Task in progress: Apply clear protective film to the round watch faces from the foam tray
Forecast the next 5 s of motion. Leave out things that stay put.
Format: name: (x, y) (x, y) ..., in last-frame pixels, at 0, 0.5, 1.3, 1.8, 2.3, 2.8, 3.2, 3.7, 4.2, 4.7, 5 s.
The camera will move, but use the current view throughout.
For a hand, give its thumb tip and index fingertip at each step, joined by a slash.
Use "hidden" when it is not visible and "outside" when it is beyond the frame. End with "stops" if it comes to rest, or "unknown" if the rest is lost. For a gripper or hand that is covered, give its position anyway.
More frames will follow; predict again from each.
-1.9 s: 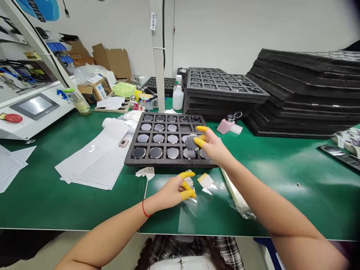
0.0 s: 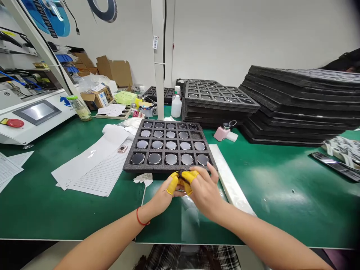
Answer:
round watch face: (181, 182) (184, 186) (182, 191) (182, 193) (182, 193) (175, 185) (180, 187) (182, 186) (182, 184) (181, 182) (182, 187)
clear film backing strip: (191, 219) (183, 220) (184, 222) (185, 224) (178, 222) (167, 217) (181, 218) (184, 219) (183, 218) (182, 217) (184, 219)
small white wipe: hidden hidden hidden hidden hidden hidden (180, 179) (183, 181) (182, 191) (182, 189) (180, 186)
left hand: (180, 179)/(185, 175) (190, 200)/(186, 178) (191, 205)/(189, 182) (191, 205)/(189, 183) (184, 214)/(191, 189) (175, 206)/(183, 179) (187, 198)/(185, 180) (190, 198)/(186, 179) (189, 198)/(185, 177) (187, 195)/(183, 174) (189, 200)/(188, 180)
right hand: (190, 180)/(183, 180) (191, 181)/(189, 183) (193, 190)/(183, 186) (190, 191)/(182, 191) (202, 190)/(196, 188) (184, 188)/(184, 190) (190, 184)/(184, 183) (191, 188)/(185, 187) (189, 196)/(183, 197) (191, 195)/(184, 195) (189, 193)/(182, 192)

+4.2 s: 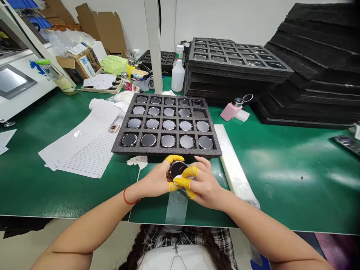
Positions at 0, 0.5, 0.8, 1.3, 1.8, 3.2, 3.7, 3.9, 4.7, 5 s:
round watch face: (178, 171) (177, 168) (178, 173) (177, 169) (174, 163) (171, 158) (171, 159) (171, 159) (178, 168) (181, 171)
clear film backing strip: (177, 205) (176, 204) (178, 206) (179, 204) (183, 202) (187, 196) (190, 195) (185, 196) (172, 202) (172, 207)
small white wipe: (178, 178) (178, 176) (176, 172) (184, 164) (180, 172) hidden hidden hidden hidden hidden
left hand: (185, 186)/(183, 162) (183, 182)/(180, 159) (185, 187)/(185, 165) (184, 180)/(182, 160) (177, 174)/(176, 153) (179, 168)/(172, 149) (179, 169)/(174, 150) (180, 170)/(175, 151) (186, 181)/(184, 160) (189, 182)/(185, 162)
right hand: (186, 183)/(178, 184) (187, 183)/(179, 182) (186, 180)/(177, 179) (192, 174)/(186, 175) (189, 183)/(180, 181) (186, 171)/(185, 156) (186, 172)/(185, 174) (187, 173)/(185, 175) (194, 170)/(195, 174) (190, 171)/(191, 174)

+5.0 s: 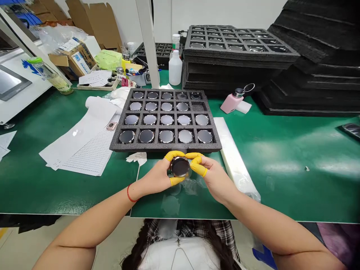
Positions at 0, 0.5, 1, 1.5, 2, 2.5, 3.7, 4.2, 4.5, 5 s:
round watch face: (179, 167) (180, 169) (180, 169) (180, 169) (180, 169) (180, 170) (182, 169) (184, 172) stops
round clear protective film: (182, 167) (180, 169) (180, 169) (181, 169) (181, 169) (180, 170) (182, 169) (184, 172) stops
left hand: (188, 177)/(184, 157) (186, 179)/(185, 159) (186, 179)/(187, 162) (186, 180)/(186, 160) (186, 181)/(186, 160) (187, 180)/(186, 160) (189, 182)/(186, 160) (188, 183)/(189, 161) stops
right hand: (188, 166)/(190, 169) (187, 166)/(188, 168) (188, 166)/(190, 169) (188, 166)/(190, 169) (188, 167)/(190, 170) (188, 167)/(190, 170) (184, 160)/(183, 169) (182, 165)/(177, 162) (178, 170)/(178, 165) (183, 172)/(178, 165)

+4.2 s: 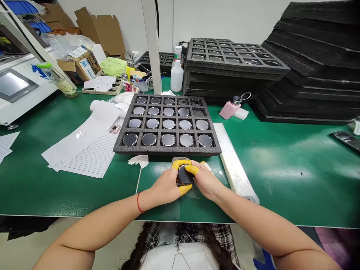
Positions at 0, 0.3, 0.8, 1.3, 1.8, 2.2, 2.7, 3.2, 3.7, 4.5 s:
right hand: (184, 167)/(179, 165) (180, 172)/(179, 168) (185, 175)/(179, 167) (183, 176)/(180, 169) (184, 177)/(179, 168) (183, 176)/(179, 169) (184, 171)/(180, 165) (181, 179)/(176, 172) (178, 184)/(175, 169) (187, 169)/(183, 167)

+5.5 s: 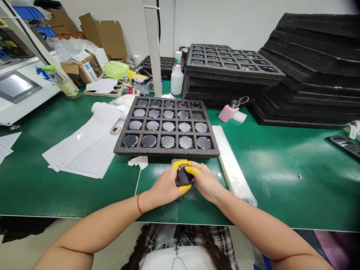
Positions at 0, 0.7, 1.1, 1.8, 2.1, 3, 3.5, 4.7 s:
round watch face: (185, 175) (185, 176) (184, 173) (197, 114) stops
round watch face: (195, 105) (195, 105) (195, 105) (195, 105) (193, 111) (186, 136) (176, 168) (155, 183)
clear film backing strip: (170, 212) (170, 213) (170, 212) (168, 206) (166, 204) (171, 202) (175, 210) (149, 217)
small white wipe: hidden hidden hidden (202, 183) (202, 183) (202, 183) hidden (179, 168)
left hand: (189, 185)/(188, 165) (189, 186)/(188, 165) (190, 185)/(188, 164) (185, 180)/(189, 176) (184, 181)/(189, 164) (179, 169)/(180, 151) (184, 175)/(181, 154) (145, 208)/(172, 170)
right hand: (184, 168)/(178, 165) (183, 169)/(179, 165) (186, 170)/(180, 168) (196, 110)/(196, 109) (198, 110)/(196, 110) (190, 139)/(187, 133) (185, 164)/(181, 161) (182, 170)/(180, 170)

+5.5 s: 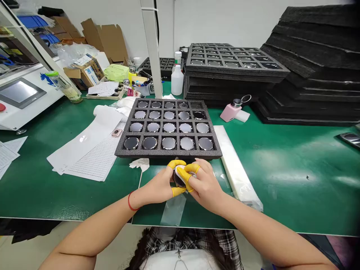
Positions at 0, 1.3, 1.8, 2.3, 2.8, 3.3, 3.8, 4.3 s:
round watch face: (179, 176) (176, 167) (177, 168) (169, 159) (159, 152) (159, 152) (169, 160) (171, 161)
clear film backing strip: (174, 208) (171, 205) (171, 206) (173, 202) (182, 188) (183, 180) (185, 189) (188, 186)
small white wipe: (179, 170) (188, 162) (184, 164) (186, 172) hidden hidden hidden hidden
left hand: (186, 189)/(185, 167) (184, 181)/(180, 159) (184, 179)/(180, 159) (178, 169)/(169, 149) (171, 161)/(158, 142) (170, 162)/(157, 142) (178, 171)/(171, 150) (179, 172)/(172, 151)
right hand: (187, 178)/(178, 176) (195, 165)/(188, 168) (192, 169)/(188, 171) (194, 173)/(186, 174) (182, 175)/(177, 167) (186, 173)/(184, 153) (187, 172)/(185, 153) (188, 170)/(188, 174)

